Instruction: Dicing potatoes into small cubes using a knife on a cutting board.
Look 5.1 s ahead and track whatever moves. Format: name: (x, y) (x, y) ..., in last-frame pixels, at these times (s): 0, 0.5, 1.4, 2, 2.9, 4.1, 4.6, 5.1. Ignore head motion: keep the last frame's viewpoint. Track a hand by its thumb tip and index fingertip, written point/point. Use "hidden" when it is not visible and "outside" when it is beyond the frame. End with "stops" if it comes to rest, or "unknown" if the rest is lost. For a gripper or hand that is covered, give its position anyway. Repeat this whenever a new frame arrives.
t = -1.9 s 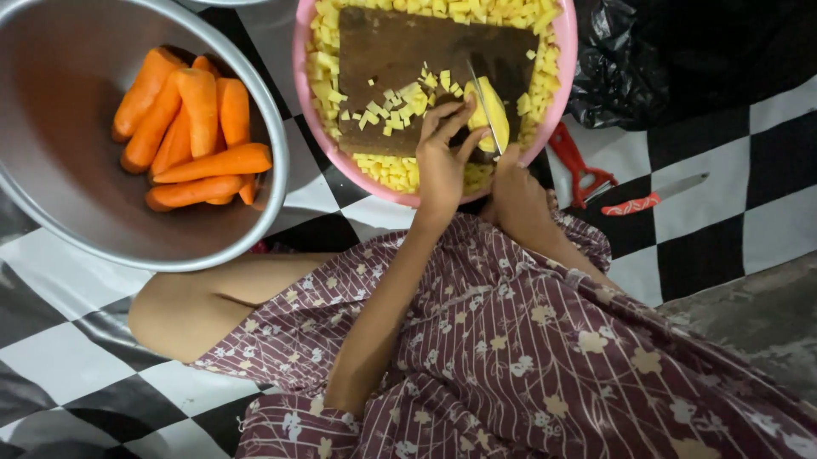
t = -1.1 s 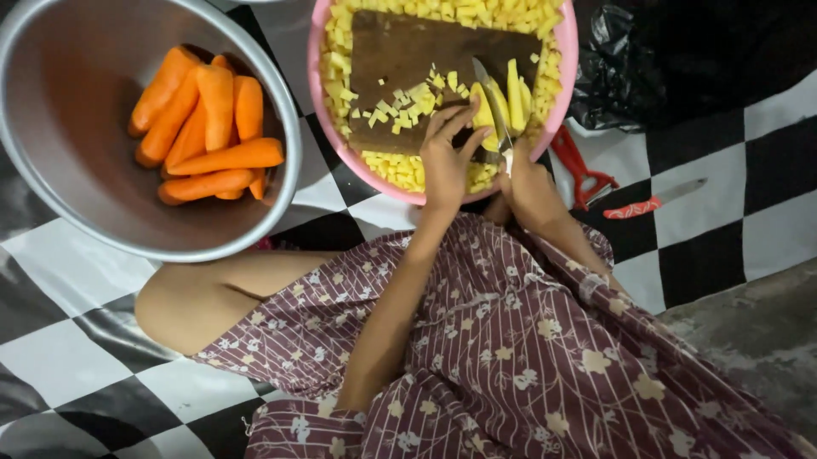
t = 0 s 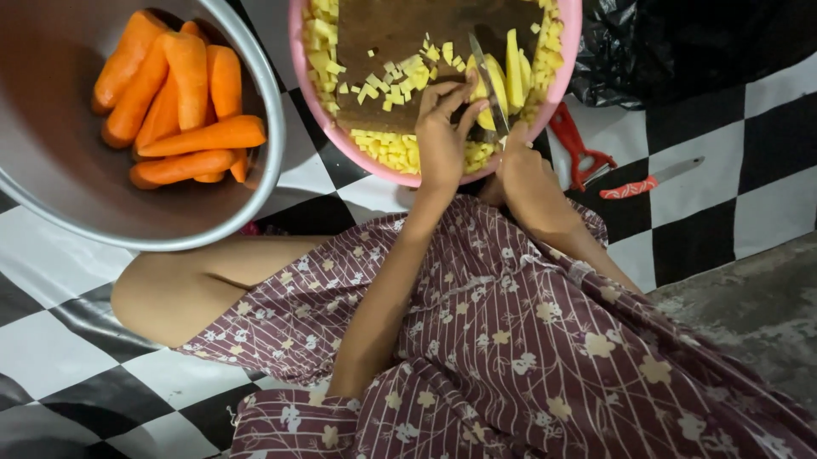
kitchen knife with white handle: (493, 97) (485, 88) (495, 90) (560, 80) (555, 86) (518, 96) (500, 106) (502, 115)
peeled potato cut into pieces: (498, 83) (500, 78) (493, 84) (495, 74) (491, 75) (471, 97) stops
left hand: (484, 103)/(476, 83) (486, 107)/(477, 85) (475, 104)/(468, 74) (543, 77)/(467, 58) (507, 101)/(485, 65) (472, 126)/(455, 67) (487, 121)/(453, 73) (477, 116)/(455, 76)
right hand: (499, 155)/(513, 138) (495, 150)/(506, 133) (506, 149)/(519, 129) (555, 142)/(576, 131) (555, 147)/(578, 124) (528, 152)/(538, 126) (513, 164)/(524, 132) (520, 175)/(527, 153)

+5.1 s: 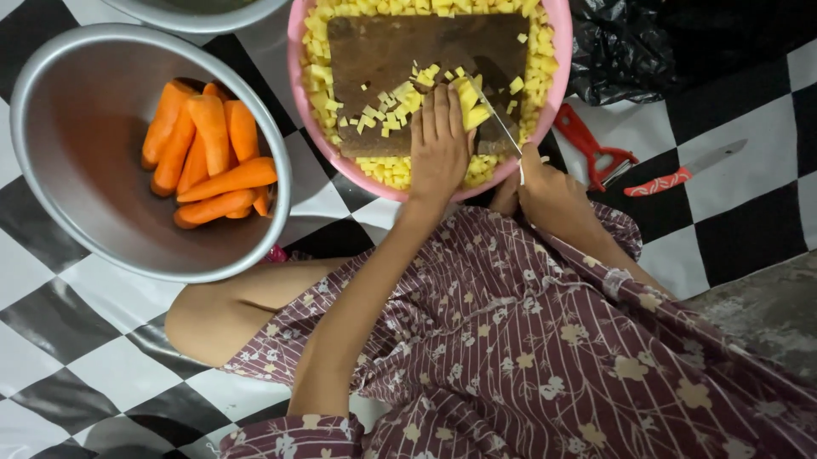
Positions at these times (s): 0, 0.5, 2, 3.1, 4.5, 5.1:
kitchen knife with white handle: (498, 121) (508, 118) (494, 134) (477, 124) stops
left hand: (476, 124)/(449, 87) (473, 128)/(449, 90) (462, 129)/(446, 95) (464, 128)/(448, 110) (464, 141)/(439, 97) (464, 137)/(436, 98)
right hand: (522, 180)/(528, 156) (522, 173)/(534, 150) (520, 183)/(523, 158) (498, 173)/(504, 157) (499, 168)/(506, 136) (501, 172)/(511, 133)

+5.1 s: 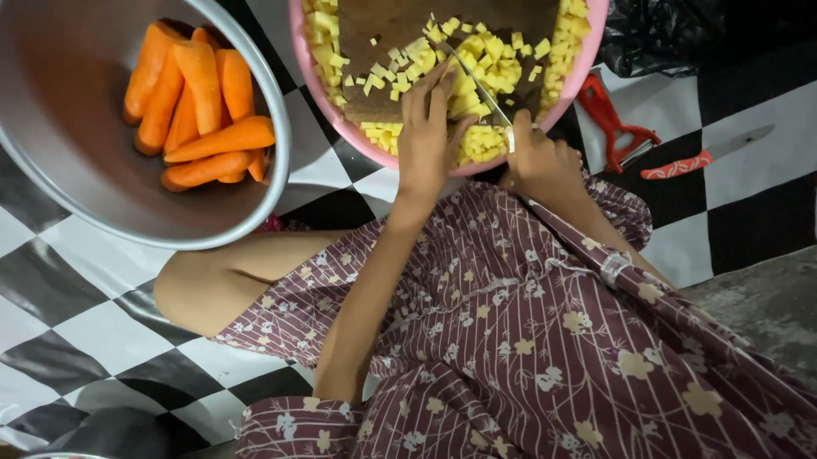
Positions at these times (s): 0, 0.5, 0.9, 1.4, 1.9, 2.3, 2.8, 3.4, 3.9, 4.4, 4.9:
kitchen knife with white handle: (489, 99) (493, 104) (479, 107) (481, 104) (477, 103) (479, 106) (480, 118) (477, 114) (493, 107) (487, 119) (481, 117)
left hand: (477, 115)/(451, 70) (472, 119)/(449, 71) (462, 112)/(442, 74) (459, 109)/(446, 82) (453, 119)/(445, 78) (458, 113)/(439, 78) (452, 109)/(438, 88) (448, 109)/(439, 88) (465, 110)/(439, 68) (441, 106)/(436, 84) (437, 104)/(438, 90)
right hand: (513, 153)/(528, 112) (515, 144)/(530, 117) (504, 162)/(512, 136) (508, 162)/(514, 137) (498, 152)/(505, 131) (500, 159)/(510, 137) (510, 165)/(517, 131) (501, 151)/(511, 127) (514, 161)/(528, 129) (514, 166)/(520, 134) (513, 164)/(520, 132)

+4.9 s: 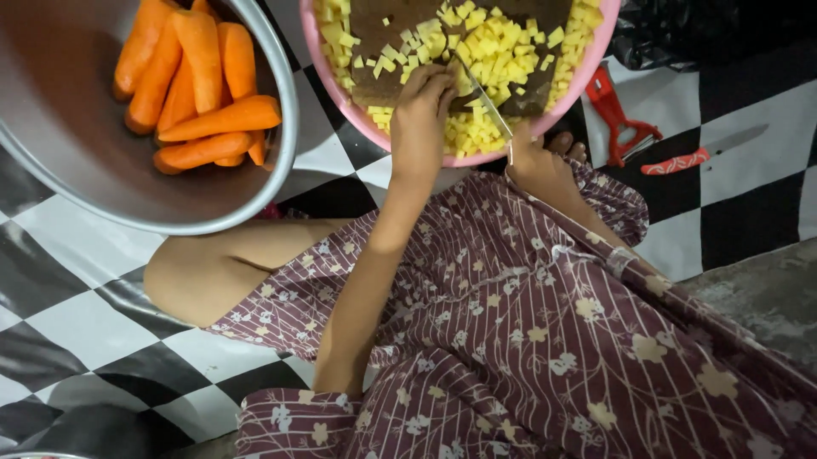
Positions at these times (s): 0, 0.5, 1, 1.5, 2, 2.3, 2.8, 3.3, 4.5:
kitchen knife with white handle: (490, 107) (484, 115) (483, 106) (480, 102) (482, 93) (482, 95) (494, 113) (556, 66) (461, 100)
left hand: (449, 91)/(451, 76) (448, 90)/(445, 79) (447, 85)/(449, 78) (446, 97)/(434, 69) (452, 92)/(435, 59) (459, 86)/(437, 63) (439, 75)/(428, 55) (508, 121)/(490, 102) (411, 106)/(397, 111)
right hand: (520, 156)/(529, 124) (544, 135)/(543, 117) (512, 145)/(519, 123) (513, 126)/(527, 130) (519, 128)/(520, 118) (518, 135)/(507, 125) (528, 162)/(524, 148) (567, 142)/(581, 111) (492, 155)/(491, 122)

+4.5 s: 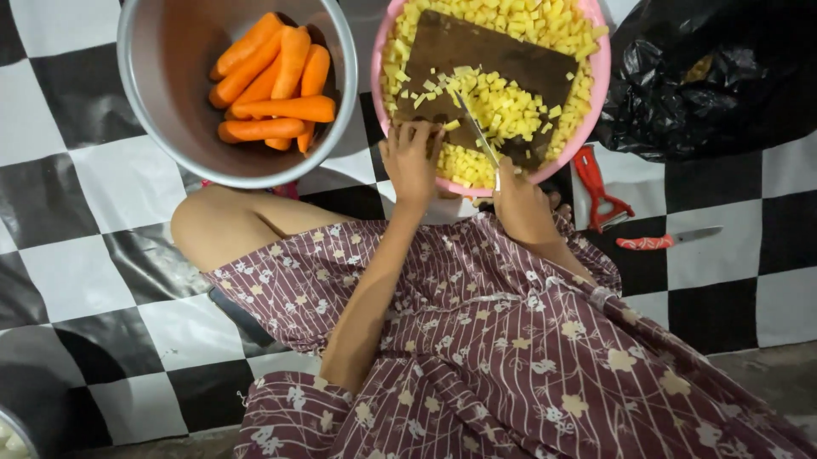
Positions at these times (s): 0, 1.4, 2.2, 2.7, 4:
kitchen knife with white handle: (483, 140) (578, 123) (593, 131) (574, 134) (611, 131)
peeled potato cut into pieces: (500, 106) (512, 103) (517, 88) stops
left hand: (446, 130)/(434, 131) (516, 124)/(512, 90) (489, 72)/(497, 54) (439, 107)/(416, 92) outside
right hand: (499, 189)/(503, 163) (561, 171)/(581, 153) (573, 180)/(597, 158) (559, 180)/(579, 162) (596, 173)/(608, 160)

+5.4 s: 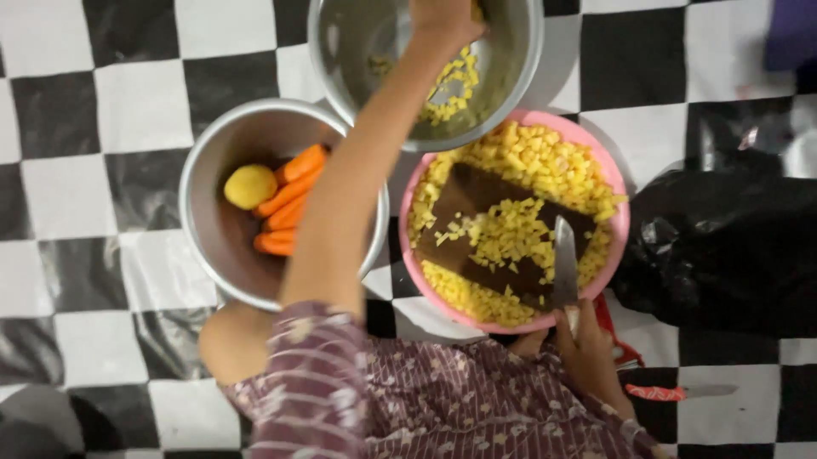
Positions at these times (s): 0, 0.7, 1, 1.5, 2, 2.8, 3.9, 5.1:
kitchen knife with white handle: (566, 277) (570, 286) (589, 280) (596, 219) (588, 210) (723, 215) (755, 285) (594, 310)
dark wooden cutting board: (506, 235) (506, 235) (506, 235) (506, 235) (501, 239) (588, 236) (616, 281) (570, 276)
peeled potato cut into pieces: (512, 233) (512, 233) (512, 233) (512, 233) (512, 233) (579, 241) (587, 279) (541, 255)
whole peeled potato: (475, 13) (291, 131) (288, 200) (277, 202) stops
left hand: (463, 24)/(457, 9) (330, 155)/(275, 92) (321, 205)/(293, 174) (435, 269)/(423, 264) (417, 246)/(419, 250) (438, 259)/(447, 257) (606, 252)/(601, 217) (634, 235)/(552, 183)
right hand: (558, 322)/(572, 305) (562, 330)/(570, 311) (569, 313)/(585, 307) (586, 258)/(592, 258) (575, 243)/(582, 254) (678, 233)/(689, 227) (713, 304)/(737, 296) (582, 347)/(576, 342)

